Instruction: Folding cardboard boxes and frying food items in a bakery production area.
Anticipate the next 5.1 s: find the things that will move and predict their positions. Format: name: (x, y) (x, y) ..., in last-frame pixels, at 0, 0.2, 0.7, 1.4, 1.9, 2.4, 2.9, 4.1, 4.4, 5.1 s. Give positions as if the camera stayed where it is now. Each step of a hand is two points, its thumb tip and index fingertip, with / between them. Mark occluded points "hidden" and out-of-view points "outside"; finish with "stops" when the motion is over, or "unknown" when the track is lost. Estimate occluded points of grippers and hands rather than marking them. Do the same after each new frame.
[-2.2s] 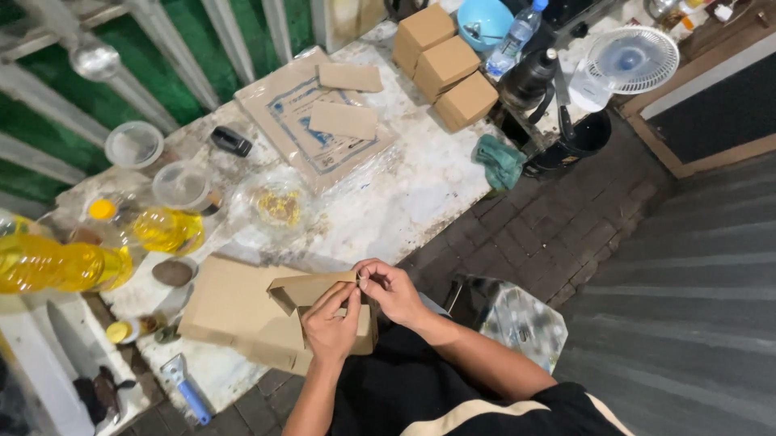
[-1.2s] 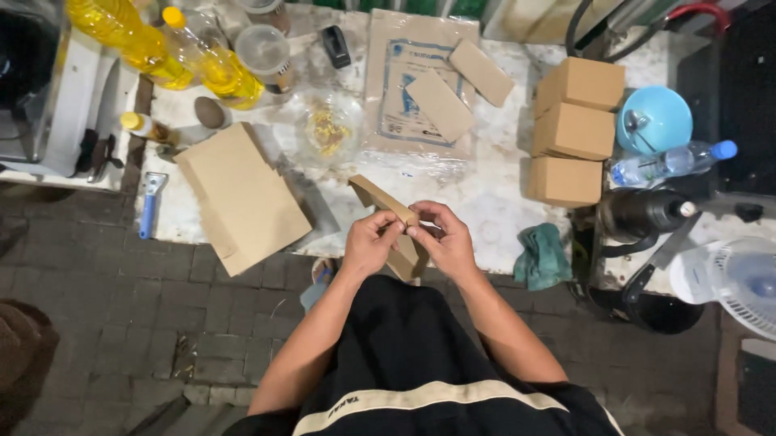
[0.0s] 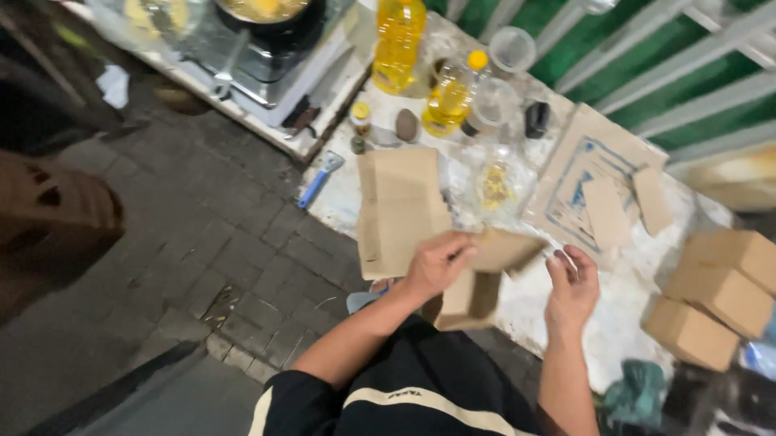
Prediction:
brown cardboard clamshell box: (485, 274) (485, 237) (503, 245) (500, 251) (509, 255) (499, 252) (495, 225) stops
metal tongs: (158, 17) (158, 17) (158, 17) (158, 17) (158, 17) hidden hidden outside outside outside
left hand: (474, 248)/(475, 242) (477, 237)/(482, 228) (495, 242)/(498, 244) (546, 267)/(547, 268) (578, 277)/(578, 279) (546, 274)/(545, 276) (367, 300)/(360, 295) (115, 237)/(129, 248) (113, 210)/(118, 220) (44, 67)/(55, 75)
right hand: (555, 259)/(566, 250) (524, 252)/(520, 254) (505, 251)/(512, 254) (524, 268)/(525, 268) (530, 274)/(533, 271) (536, 272)/(536, 268) (457, 255)/(460, 250) (142, 2)/(167, 14) outside outside

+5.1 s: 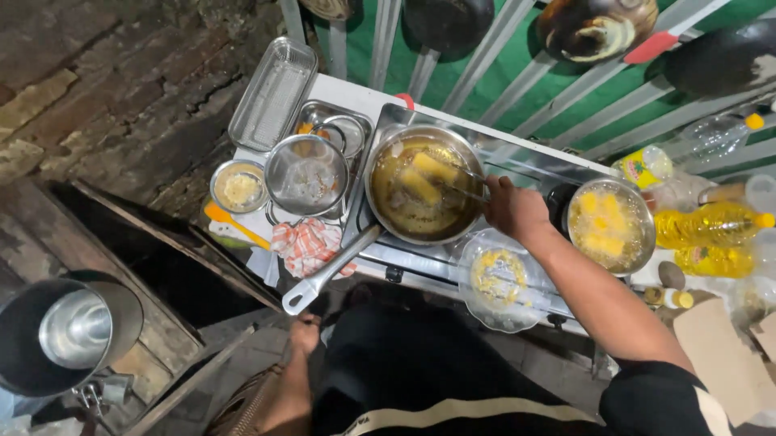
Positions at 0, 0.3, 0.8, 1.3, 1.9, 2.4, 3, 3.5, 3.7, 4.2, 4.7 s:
metal tongs: (470, 184) (470, 171) (470, 167) (479, 180) (457, 200) (453, 195) (469, 199) (539, 229) (658, 244) (662, 261) (673, 270)
left hand: (314, 319)/(315, 319) (334, 326)/(331, 329) (327, 320)/(325, 326) (328, 321)/(325, 324) (333, 324)/(329, 326) (328, 319)/(326, 321) (330, 321)/(326, 322) (327, 341)/(334, 332) (337, 329)/(332, 330) (407, 331)/(409, 329) (426, 379)/(425, 374)
right hand: (488, 207)/(494, 189) (491, 200)/(496, 178) (481, 180)/(496, 173) (488, 197)/(502, 188) (471, 224)/(482, 208) (467, 214)/(477, 205) (479, 219)/(490, 202) (536, 238)/(552, 229) (660, 269)/(679, 265) (676, 284)/(694, 268) (683, 282)/(681, 269)

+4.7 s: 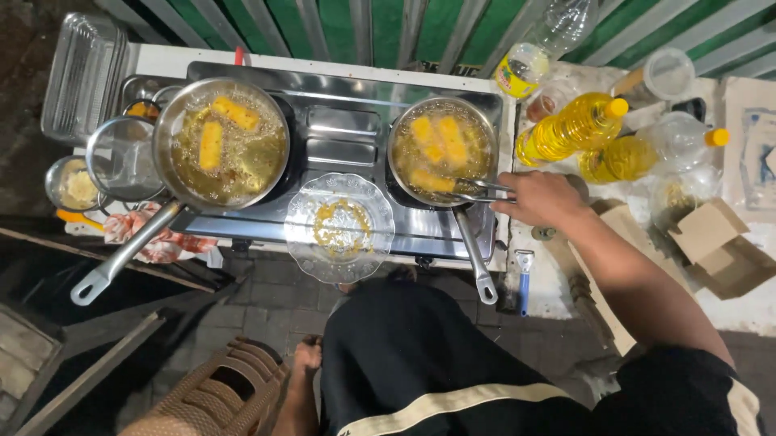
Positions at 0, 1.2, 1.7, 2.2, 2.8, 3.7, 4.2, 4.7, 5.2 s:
metal tongs: (483, 191) (498, 176) (480, 167) (462, 161) (470, 162) (492, 161) (501, 151) (512, 146) (484, 150)
breaded yellow roll: (433, 182) (447, 173) (438, 176) stops
left hand: (324, 336)/(327, 330) (339, 335)/(341, 327) (321, 323)/(324, 326) (315, 313)/(322, 316) (296, 288)/(281, 292) (312, 299)/(317, 293) (309, 308)/(314, 303) (319, 305)/(322, 306) (315, 313)/(315, 318)
right hand: (495, 203)/(505, 187) (512, 194)/(524, 172) (484, 185)/(503, 166) (457, 182)/(485, 164) (462, 177)/(485, 160) (486, 173)/(510, 164) (501, 169)/(527, 170) (521, 162)/(536, 150) (500, 170)/(510, 154)

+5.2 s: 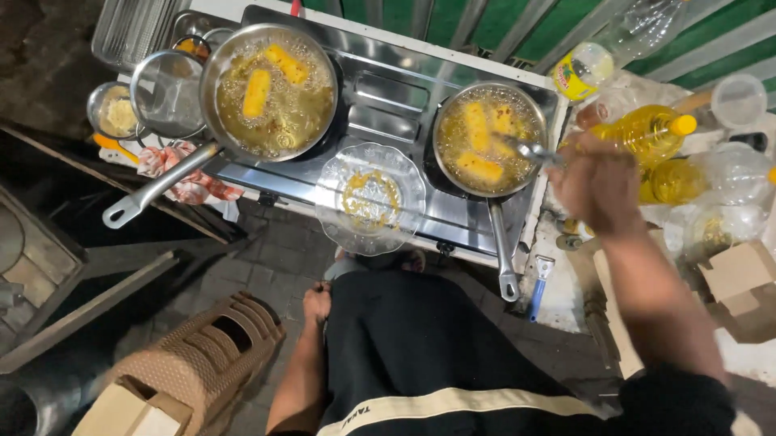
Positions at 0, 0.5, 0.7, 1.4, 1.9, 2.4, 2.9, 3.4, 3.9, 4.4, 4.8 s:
brown cardboard clamshell box: (742, 288) (742, 288) (742, 288) (742, 288) (742, 288) (742, 288) (742, 288) (753, 291) outside outside outside
metal tongs: (533, 153) (388, 211) stops
left hand: (326, 283)/(325, 289) (311, 279)/(311, 281) (287, 290)/(292, 293) (328, 230)/(331, 236) (420, 359)/(415, 362) (519, 333)/(502, 325) (704, 360)/(684, 364) (758, 386)/(738, 377) outside outside outside
right hand: (549, 176)/(562, 161) (398, 232)/(409, 217) (394, 236)/(405, 217) (455, 413)/(455, 416) outside (598, 427)/(591, 423) (761, 320)/(771, 310) (743, 271)/(738, 266) outside outside outside

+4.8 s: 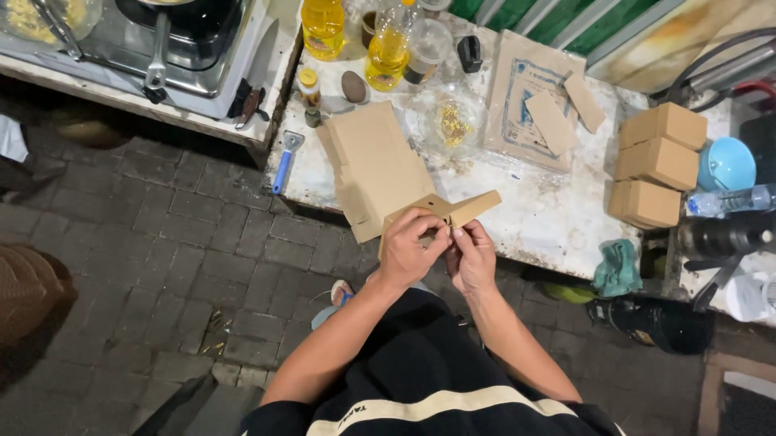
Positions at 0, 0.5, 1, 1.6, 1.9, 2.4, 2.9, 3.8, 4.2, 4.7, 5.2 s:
brown cardboard clamshell box: (434, 218) (425, 232) (413, 252) (400, 198) (411, 207) (402, 217) (437, 242) (654, 206) stops
left hand: (445, 224)/(443, 228) (433, 263)/(430, 239) (407, 253)/(416, 248) (341, 210)/(335, 188) (398, 255)/(396, 229) (407, 270)/(400, 227) (434, 277)/(451, 263) (440, 238)/(442, 218) (407, 235)/(397, 213) (401, 223)/(396, 217) (436, 203)/(417, 206)
right hand: (455, 228)/(455, 227) (431, 253)/(433, 244) (399, 260)/(402, 259) (441, 245)/(469, 213) (410, 254)/(428, 218) (414, 265)/(411, 233) (466, 247)/(469, 243) (648, 234)/(636, 233) (494, 196)/(491, 195) (471, 200)/(466, 200) (461, 220)/(457, 220)

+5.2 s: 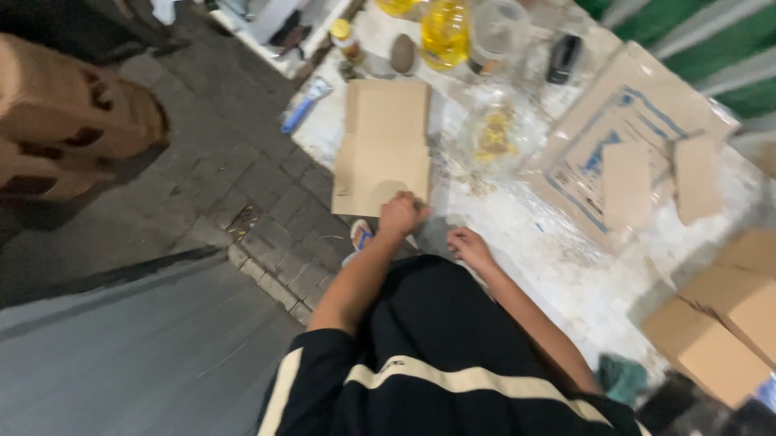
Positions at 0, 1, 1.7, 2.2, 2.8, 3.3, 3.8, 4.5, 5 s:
flat brown cardboard box blank: (383, 148) (379, 153) (365, 155) (351, 145) (353, 154) (345, 143) (322, 137) (312, 133) (310, 142)
left hand: (425, 210)/(411, 203) (400, 202)/(390, 207) (356, 198)/(361, 201) (345, 211)/(351, 210) (340, 235)/(344, 221) (348, 208)/(352, 207) (341, 213)/(343, 209) (346, 204)/(351, 200) (351, 199)/(352, 188)
right hand: (448, 239)/(448, 237) (449, 227)/(444, 229) (409, 189)/(407, 195) (400, 203)/(388, 194) (373, 210)/(375, 211) (353, 205)/(356, 208) (344, 208)/(350, 211) (326, 200)/(331, 200) (366, 207)/(370, 212)

